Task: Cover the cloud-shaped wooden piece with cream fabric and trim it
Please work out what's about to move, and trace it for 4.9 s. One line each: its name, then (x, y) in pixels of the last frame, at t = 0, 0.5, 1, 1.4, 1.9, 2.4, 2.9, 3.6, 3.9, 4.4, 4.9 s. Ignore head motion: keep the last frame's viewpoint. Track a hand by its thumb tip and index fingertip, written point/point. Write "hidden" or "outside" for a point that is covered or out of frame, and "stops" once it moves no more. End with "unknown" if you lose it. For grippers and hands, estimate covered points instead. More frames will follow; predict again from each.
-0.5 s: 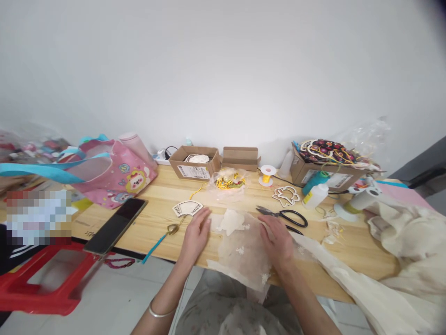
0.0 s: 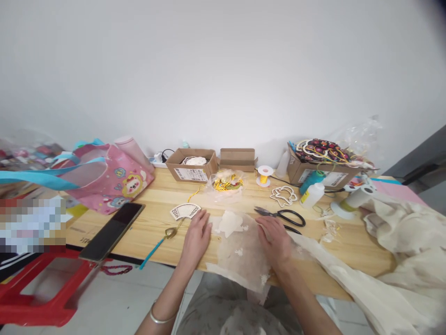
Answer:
left hand: (210, 223)/(210, 214) (210, 225)/(211, 218) (210, 224)/(210, 213) (209, 224)/(209, 213) (214, 216)/(213, 206) (207, 221)/(220, 212) (215, 215)/(227, 206) (218, 220)/(218, 213) (215, 220)/(215, 208) (230, 247)/(233, 230) (233, 254)/(234, 230)
right hand: (261, 225)/(255, 222) (258, 226)/(252, 221) (257, 226)/(250, 220) (256, 227)/(251, 218) (258, 224)/(251, 219) (245, 220)/(240, 214) (241, 218)/(231, 217) (244, 220)/(244, 223) (244, 219)/(243, 221) (243, 218)/(242, 216) (248, 219)/(244, 213)

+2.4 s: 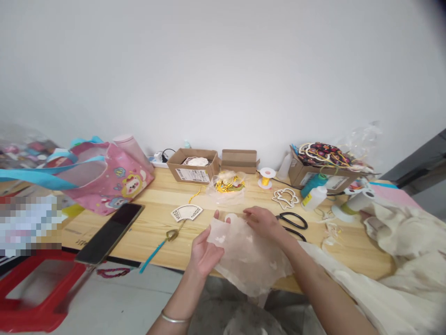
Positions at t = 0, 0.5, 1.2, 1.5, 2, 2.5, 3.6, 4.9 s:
sheer cream fabric: (249, 255) (256, 259) (249, 259) (248, 259) (250, 261) (251, 260) (241, 262) (243, 255)
left hand: (211, 224)/(224, 214) (219, 217)/(231, 208) (221, 222)/(221, 215) (218, 222)/(217, 210) (233, 250)/(236, 232) (237, 257)/(237, 233) (220, 271)/(226, 250) (242, 262)/(241, 232)
right hand: (248, 222)/(243, 216) (246, 221)/(236, 219) (247, 222)/(247, 225) (247, 222)/(246, 224) (246, 220)/(245, 218) (251, 221)/(248, 215) (242, 267)/(236, 247) (241, 265)/(237, 247)

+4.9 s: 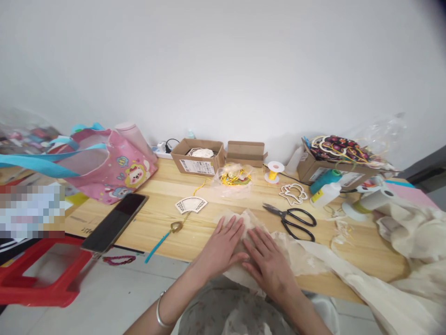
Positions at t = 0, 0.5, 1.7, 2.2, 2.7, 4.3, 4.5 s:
sheer cream fabric: (248, 249) (249, 249) (253, 249) (254, 250) (253, 249) (323, 276) (327, 276)
left hand: (247, 256)/(247, 226) (241, 246)/(245, 222) (237, 271)/(227, 293) (243, 252)/(250, 232) (238, 243)/(242, 224) (292, 246)/(290, 241) (251, 239)/(244, 217)
right hand: (246, 260)/(242, 241) (250, 259)/(245, 241) (262, 257)/(268, 275) (262, 255)/(267, 274) (268, 255)/(275, 277) (340, 247)/(333, 249) unknown

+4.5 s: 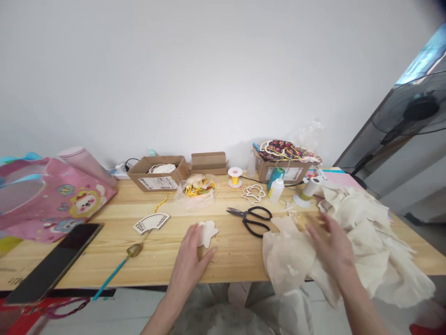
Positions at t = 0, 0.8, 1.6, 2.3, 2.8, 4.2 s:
sheer cream fabric: (273, 263) (279, 254) stops
glue bottle with yellow label: (276, 190) (286, 185) (221, 243) (208, 203) (227, 197) (223, 199)
left hand: (213, 247)/(206, 227) (201, 235)/(196, 217) (206, 249)/(208, 231) (205, 244)/(205, 223) (205, 251)/(203, 231) (213, 259)/(215, 238)

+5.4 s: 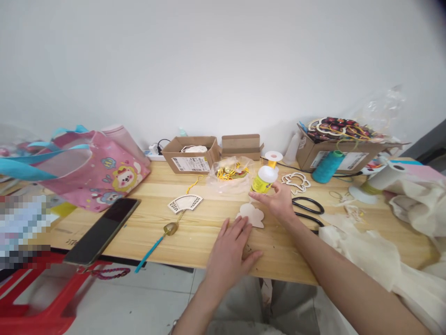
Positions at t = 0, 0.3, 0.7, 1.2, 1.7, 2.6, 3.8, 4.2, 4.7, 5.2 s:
cloud-shaped wooden piece: (251, 216) (251, 216) (251, 216) (251, 216) (251, 216) (251, 216) (251, 216) (253, 198) (253, 198) (252, 195)
glue bottle with yellow label: (264, 181) (264, 181) (264, 181) (264, 181) (264, 181) (264, 180) (265, 173) (277, 170) (284, 161) (275, 166)
left hand: (259, 253)/(254, 224) (259, 253)/(253, 225) (259, 253)/(253, 225) (260, 253)/(253, 224) (260, 253)/(253, 225) (260, 253)/(253, 224) (273, 250)/(261, 219) (266, 221)/(261, 205) (246, 178)/(242, 172) (276, 222)/(268, 201)
right hand: (249, 192)/(255, 188) (249, 192)/(257, 189) (250, 192)/(257, 189) (250, 192)/(256, 189) (249, 193)/(257, 189) (250, 191)/(256, 186) (255, 180)/(260, 170) (273, 170)/(270, 164) (276, 165)/(276, 157) (265, 171)/(270, 162)

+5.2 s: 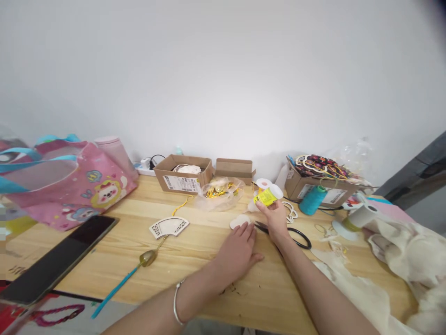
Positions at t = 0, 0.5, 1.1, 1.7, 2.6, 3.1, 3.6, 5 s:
glue bottle with yellow label: (266, 196) (275, 193) (263, 197) (271, 195) (272, 196) (261, 208) (258, 216) (240, 240)
left hand: (265, 257)/(258, 232) (277, 268)/(272, 236) (261, 254)/(254, 234) (237, 216)/(239, 219) (237, 214)/(240, 215) (238, 210)/(241, 205) (239, 211)/(241, 204) (234, 207)/(230, 219)
right hand: (256, 201)/(262, 191) (264, 196)/(270, 188) (252, 201)/(259, 198) (262, 197)/(264, 194) (275, 194)/(266, 190) (266, 202)/(249, 201) (262, 207)/(246, 217) (245, 251)/(232, 203)

